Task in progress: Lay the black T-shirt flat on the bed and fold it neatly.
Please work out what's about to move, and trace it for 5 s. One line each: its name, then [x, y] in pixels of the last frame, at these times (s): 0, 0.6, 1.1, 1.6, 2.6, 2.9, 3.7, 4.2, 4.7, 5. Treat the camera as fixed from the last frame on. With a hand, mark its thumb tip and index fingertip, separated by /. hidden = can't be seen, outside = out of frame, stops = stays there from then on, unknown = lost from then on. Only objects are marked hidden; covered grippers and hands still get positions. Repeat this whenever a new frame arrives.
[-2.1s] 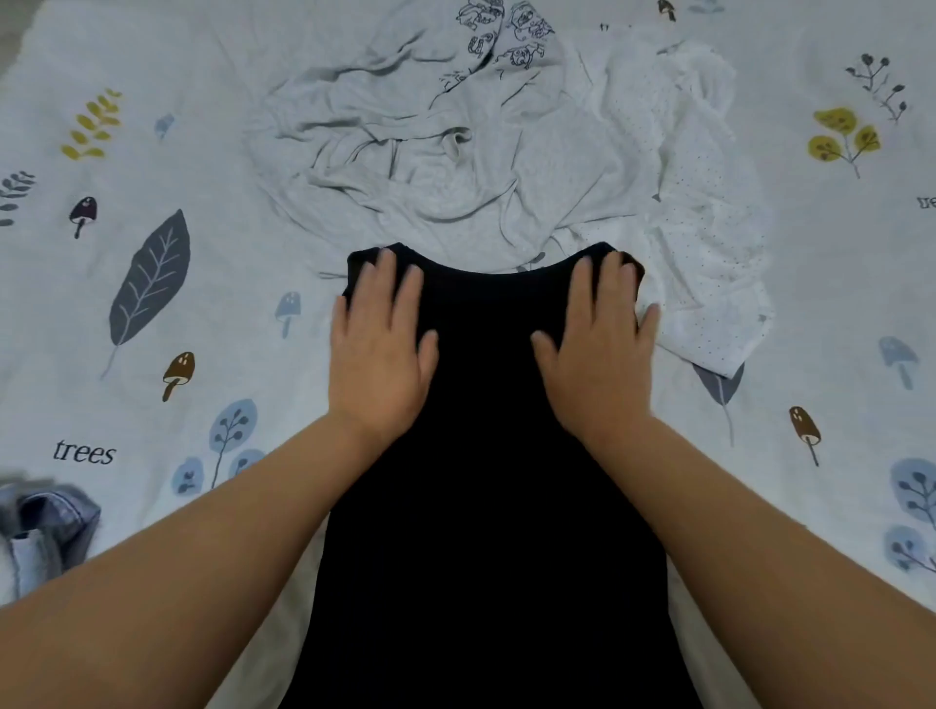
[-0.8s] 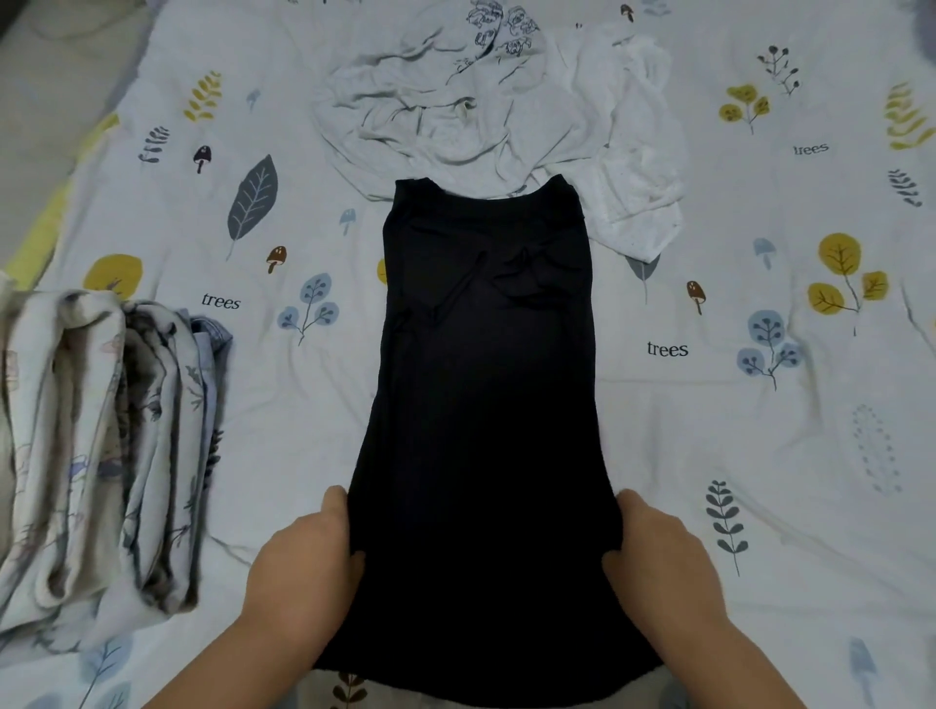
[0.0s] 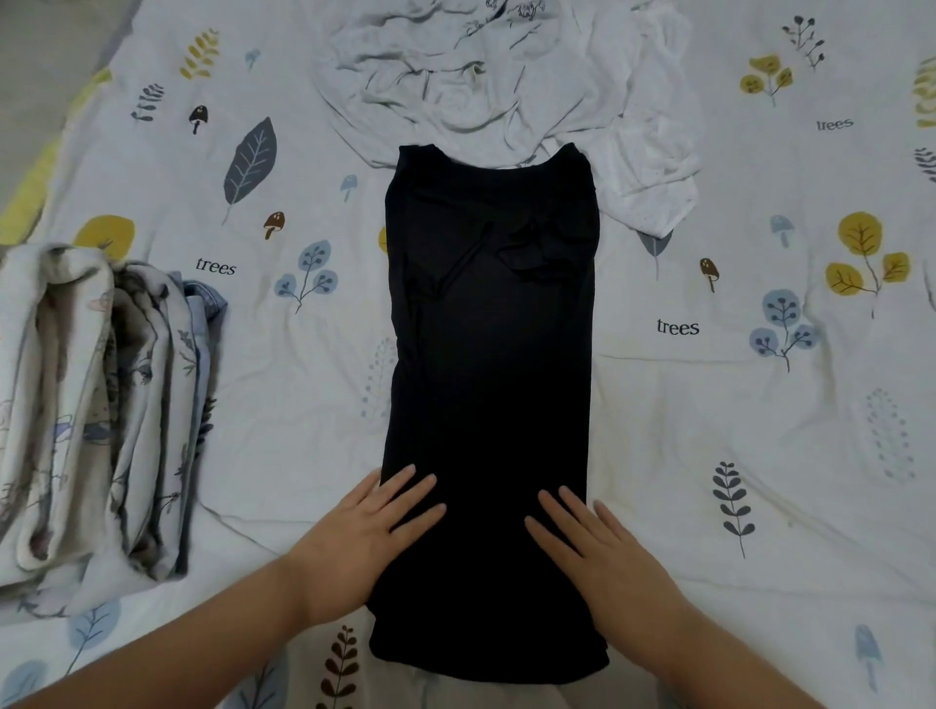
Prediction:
black T-shirt: [491, 409] [492, 368] [492, 304] [493, 249] [488, 359] [488, 352] [492, 284] [492, 283] [467, 280] [343, 227]
left hand: [362, 579]/[435, 507] [417, 494]/[442, 500] [431, 344]/[435, 314] [409, 154]/[424, 169] [412, 445]/[417, 380] [391, 432]/[413, 419] [457, 274]/[454, 231] [435, 259]/[387, 227] [410, 262]/[389, 230] [244, 217]/[192, 156]
right hand: [581, 584]/[534, 538] [550, 515]/[530, 512] [546, 349]/[544, 336] [576, 209]/[582, 208] [545, 497]/[558, 389] [584, 465]/[567, 424] [526, 273]/[544, 234] [551, 265]/[588, 269] [524, 247]/[541, 225] [405, 148]/[419, 101]

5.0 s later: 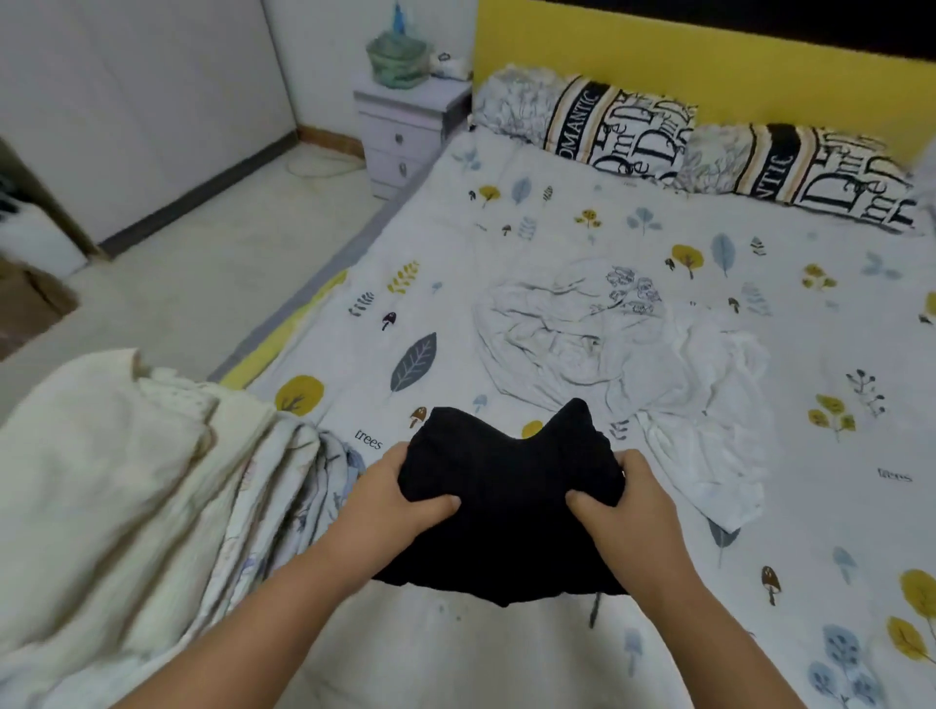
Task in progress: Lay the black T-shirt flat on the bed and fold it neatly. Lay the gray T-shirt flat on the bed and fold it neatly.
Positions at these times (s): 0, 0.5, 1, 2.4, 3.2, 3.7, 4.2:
black T-shirt: [509, 512] [239, 461] [156, 509] [80, 469] [181, 388] stops
left hand: [458, 499]/[443, 456] outside outside outside/[27, 416] [527, 425]/[526, 410] [553, 407]/[553, 396] [525, 395]/[530, 381]
right hand: [570, 489]/[589, 473] [224, 381]/[241, 354] [75, 400]/[125, 385] [89, 424]/[129, 428] [679, 508]/[670, 500] [675, 452]/[665, 431] [589, 415]/[589, 402]

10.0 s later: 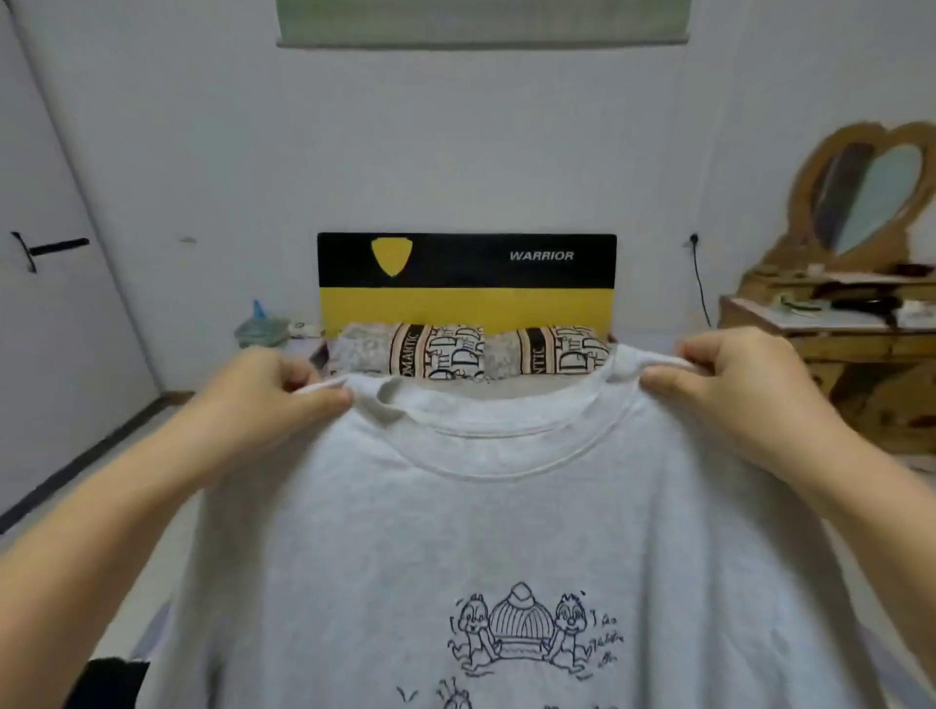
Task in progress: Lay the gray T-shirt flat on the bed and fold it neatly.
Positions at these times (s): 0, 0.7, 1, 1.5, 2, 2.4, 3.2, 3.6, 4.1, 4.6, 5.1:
gray printed T-shirt: [505, 599] [483, 666] [481, 699] outside outside outside outside outside outside outside [492, 705]
left hand: [357, 386]/[311, 423] [417, 558]/[401, 574] [423, 567]/[412, 581] [386, 591]/[373, 604] [368, 631]/[369, 633] [376, 630]/[355, 641] [428, 627]/[423, 621] [418, 597]/[414, 579] [501, 647]/[498, 660] [486, 631]/[477, 626] [542, 592]/[527, 589]
right hand: [636, 374]/[695, 402] [547, 550]/[562, 566] [538, 564]/[545, 569] [569, 583]/[576, 588] [576, 644]/[583, 644] [589, 628]/[587, 617] [531, 619]/[532, 608] [529, 595]/[541, 578] [547, 698]/[552, 677] outside [535, 674]/[546, 690]

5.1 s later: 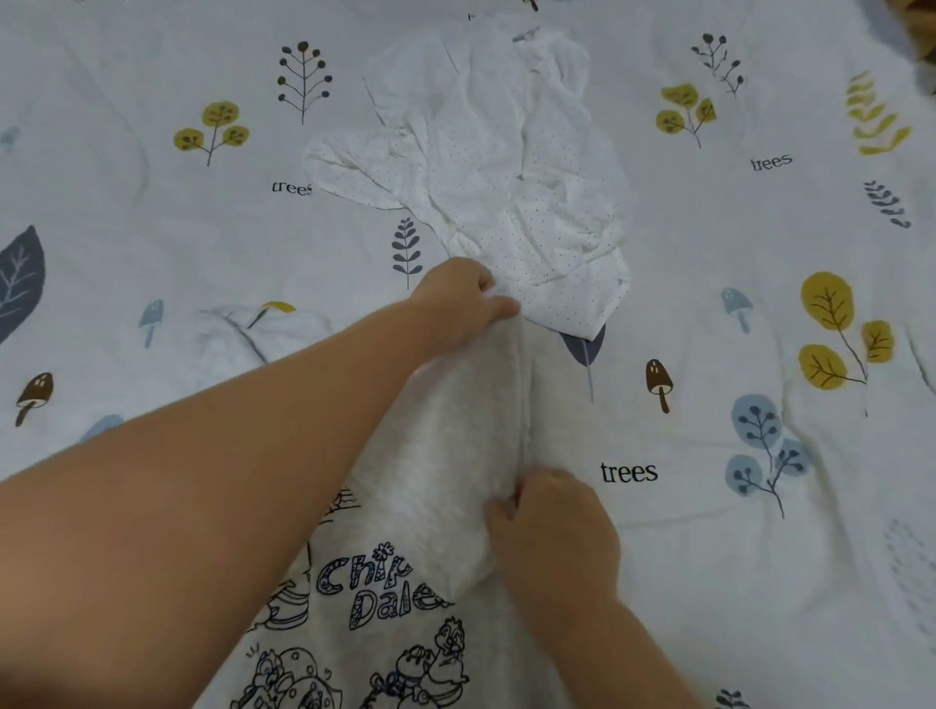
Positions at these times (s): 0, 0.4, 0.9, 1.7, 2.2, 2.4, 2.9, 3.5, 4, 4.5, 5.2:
gray printed T-shirt: [388, 541] [414, 546] [389, 556] [328, 595] [372, 575] [359, 578] [297, 581] [298, 579] [327, 622] outside outside
left hand: [515, 303]/[478, 302] [532, 346]/[532, 250] [396, 426]/[405, 381] [210, 591]/[154, 601] [215, 623]/[190, 604] [133, 671]/[107, 638] [21, 626]/outside [98, 643]/[88, 610] [125, 665]/[129, 591] outside outside
right hand: [488, 473]/[511, 488] [604, 455]/[608, 445] [459, 455]/[482, 412] [345, 381]/[347, 390] [364, 437]/[367, 413] [377, 404]/[385, 394] [161, 328]/[152, 338] [237, 369]/[218, 331] [230, 558]/[233, 476] outside outside

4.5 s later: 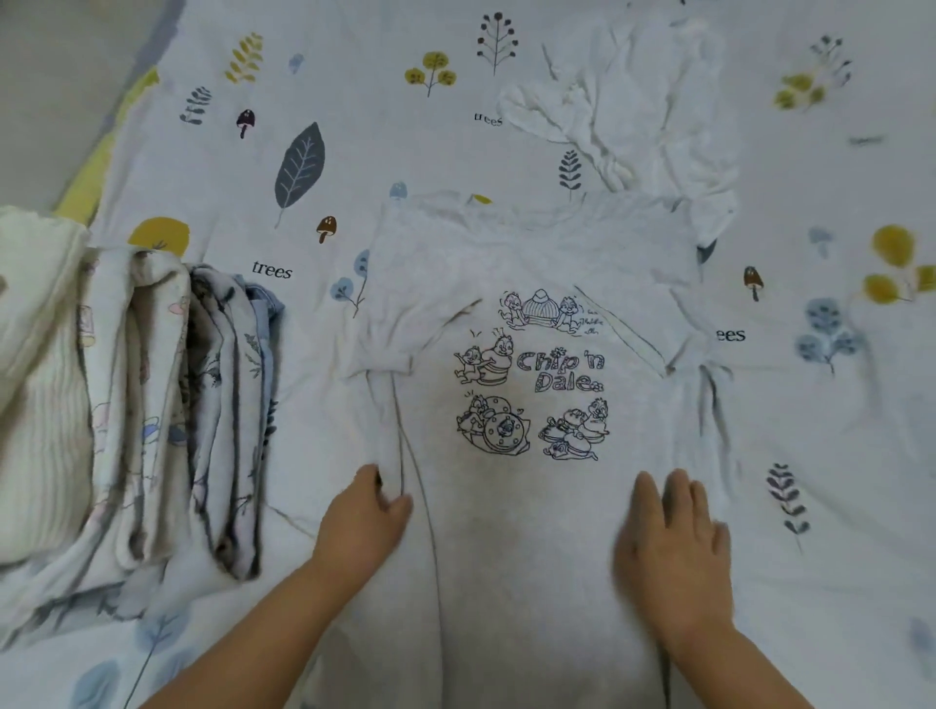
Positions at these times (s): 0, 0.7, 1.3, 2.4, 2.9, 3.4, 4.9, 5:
gray printed T-shirt: [529, 446] [543, 485] [566, 494] [561, 412] [551, 300] [531, 320] [554, 337] [559, 334]
left hand: [404, 491]/[378, 472] [355, 652]/[335, 682] outside/[360, 691] [334, 412]/[319, 453] [313, 171]/[315, 197] [343, 227]/[336, 240] [329, 413]/[294, 404] [360, 382]/[317, 357]
right hand: [631, 528]/[645, 472] [717, 656]/[759, 621] outside/[802, 661] [759, 495]/[760, 484] [802, 211]/[800, 214] [742, 256]/[740, 262] [789, 429]/[781, 439] [764, 398]/[792, 378]

